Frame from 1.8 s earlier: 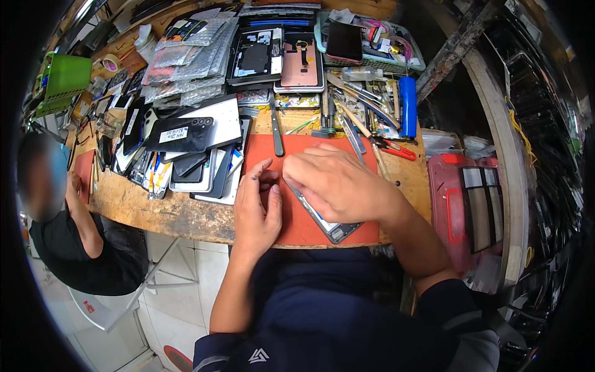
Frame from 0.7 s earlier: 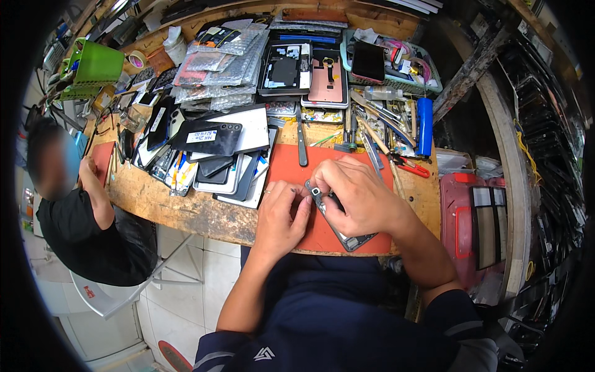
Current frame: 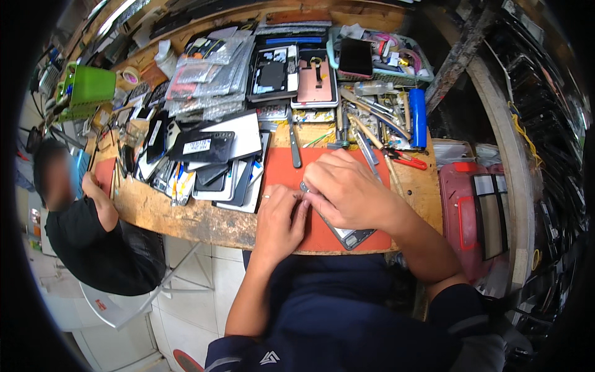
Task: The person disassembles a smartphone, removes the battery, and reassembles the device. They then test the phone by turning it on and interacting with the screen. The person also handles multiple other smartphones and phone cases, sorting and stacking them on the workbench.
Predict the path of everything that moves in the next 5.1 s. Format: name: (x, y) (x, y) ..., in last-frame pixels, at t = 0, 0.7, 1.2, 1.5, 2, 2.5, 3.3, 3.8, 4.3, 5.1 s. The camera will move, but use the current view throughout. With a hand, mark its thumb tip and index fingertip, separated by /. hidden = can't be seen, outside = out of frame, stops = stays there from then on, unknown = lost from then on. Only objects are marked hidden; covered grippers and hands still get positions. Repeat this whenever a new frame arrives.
opened smartphone: (343, 231) (335, 227) (335, 218) (334, 231) (339, 228) (336, 224) (337, 211) (344, 218) (342, 208) (341, 216)
left hand: (304, 202)/(302, 199) (301, 200)/(291, 183) (294, 197)/(290, 186) (288, 203)/(283, 188) (304, 204)/(302, 198) (305, 201)/(304, 198) (285, 192)/(283, 199) (300, 185)/(300, 180) (305, 181)/(304, 177) (299, 183)/(298, 178)
right hand: (320, 200)/(314, 189) (291, 197)/(287, 177) (292, 184)/(288, 172) (283, 209)/(278, 186) (316, 197)/(319, 185) (321, 192)/(318, 180) (310, 169)/(316, 160) (306, 167)/(305, 156) (310, 171)/(309, 164) (312, 175)/(307, 162)

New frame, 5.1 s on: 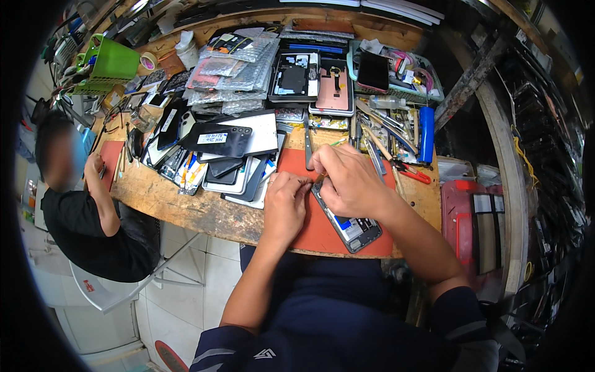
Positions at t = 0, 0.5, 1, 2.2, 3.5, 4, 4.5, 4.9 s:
opened smartphone: (347, 221) (344, 218) (340, 212) (340, 212) (322, 182) (319, 166) stops
black inner cover plate: (333, 208) (333, 208) (333, 208) (329, 178) (242, 129) stops
left hand: (309, 186)/(308, 182) (305, 189)/(307, 183) (249, 131)/(248, 122) (305, 174)/(320, 149) (328, 222)/(340, 196) (320, 204)/(314, 184) stops
right hand: (324, 179)/(321, 166) (320, 170)/(326, 158) (344, 146)/(346, 133) (335, 150)/(339, 137) (342, 147)/(346, 133) (344, 157)/(345, 150) (348, 164)/(344, 154) (345, 164)/(340, 154)

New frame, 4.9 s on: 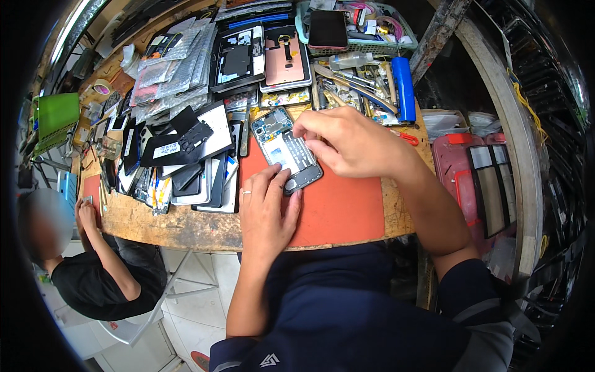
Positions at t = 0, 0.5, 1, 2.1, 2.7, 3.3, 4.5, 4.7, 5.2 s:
opened smartphone: (286, 150) (286, 151) (283, 152) (283, 133) (279, 134) (288, 149) stops
small precision screwdriver: hidden hidden hidden hidden hidden (331, 119) (321, 103) stops
left hand: (295, 194)/(285, 171) (295, 194)/(286, 171) (295, 192)/(286, 171) (303, 168)/(293, 145) (301, 164)/(298, 154) (272, 150)/(267, 152) (293, 135)/(299, 130) (295, 140)/(296, 132) (317, 173)/(313, 170)
right hand: (312, 144)/(303, 134) (317, 147)/(313, 137) (314, 149)/(308, 138) (302, 167)/(298, 150) (312, 154)/(303, 141) (329, 90)/(328, 87) (310, 99)/(306, 90) (302, 101)/(300, 89) (308, 97)/(302, 89)

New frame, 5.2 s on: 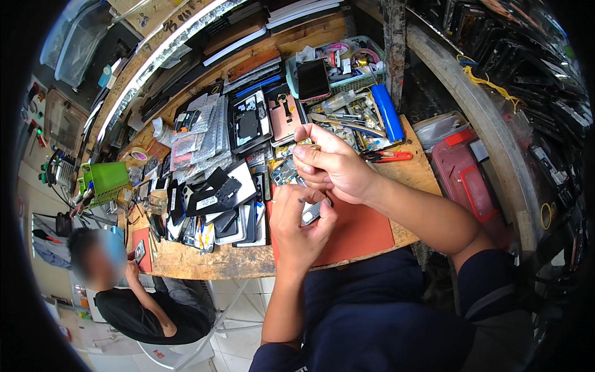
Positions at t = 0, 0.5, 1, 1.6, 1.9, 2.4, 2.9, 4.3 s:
left hand: (322, 202)/(315, 200) (290, 208)/(288, 212) (296, 213)/(291, 204) (305, 214)/(300, 206) (310, 212)/(305, 203) (327, 209)/(318, 206) (324, 204)/(316, 199) (325, 204)/(324, 202)
right hand: (297, 146)/(295, 141) (307, 167)/(305, 161) (308, 193)/(303, 184) (315, 204)/(309, 195) (319, 201)/(311, 194) (320, 202)/(314, 199) (319, 201)/(310, 193) (321, 184)/(318, 172)

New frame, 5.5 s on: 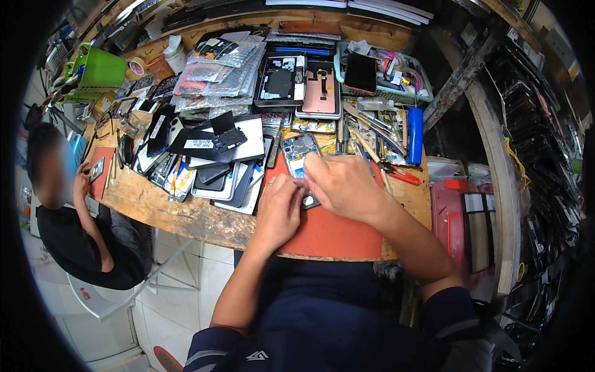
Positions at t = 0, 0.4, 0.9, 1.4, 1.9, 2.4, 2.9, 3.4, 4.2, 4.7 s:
opened smartphone: (301, 160) (301, 172) (299, 168) (298, 161) (300, 166) (304, 172) stops
left hand: (301, 192)/(303, 187) (296, 184)/(292, 187) (307, 190)/(297, 190) (307, 191)/(304, 186) (308, 191)/(305, 187) (296, 179)/(288, 182) (297, 178)/(291, 185) (292, 176)/(286, 186) (292, 179)/(291, 173) (266, 156)/(264, 147)
right hand: (312, 183)/(316, 171) (321, 190)/(320, 181) (319, 185)/(320, 176) (319, 182)/(320, 171) (323, 177)/(324, 168) (316, 179)/(323, 174) (317, 182)/(320, 170) (314, 183)/(318, 172) (313, 191)/(315, 182) (323, 188)/(320, 179)

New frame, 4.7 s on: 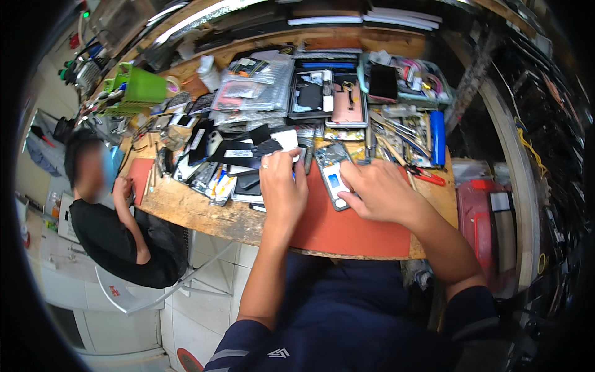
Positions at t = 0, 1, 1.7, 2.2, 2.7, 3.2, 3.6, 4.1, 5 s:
opened smartphone: (336, 174) (344, 158) (339, 155) (331, 149) (334, 164) (337, 174) (337, 174) (337, 174) (331, 163)
left hand: (300, 164)/(298, 156) (321, 207)/(317, 202) (326, 199)/(318, 181) (324, 196)/(327, 181) (340, 209)/(336, 205) (305, 170)/(301, 169) (311, 178)/(312, 174) (320, 202)/(327, 180) (322, 204)/(324, 185)
right hand: (354, 192)/(350, 183) (334, 207)/(331, 187) (325, 196)/(321, 177) (326, 190)/(325, 169) (345, 193)/(342, 176) (370, 162)/(373, 153) (346, 183)/(352, 176) (342, 186)/(348, 180) (341, 198)/(335, 189)

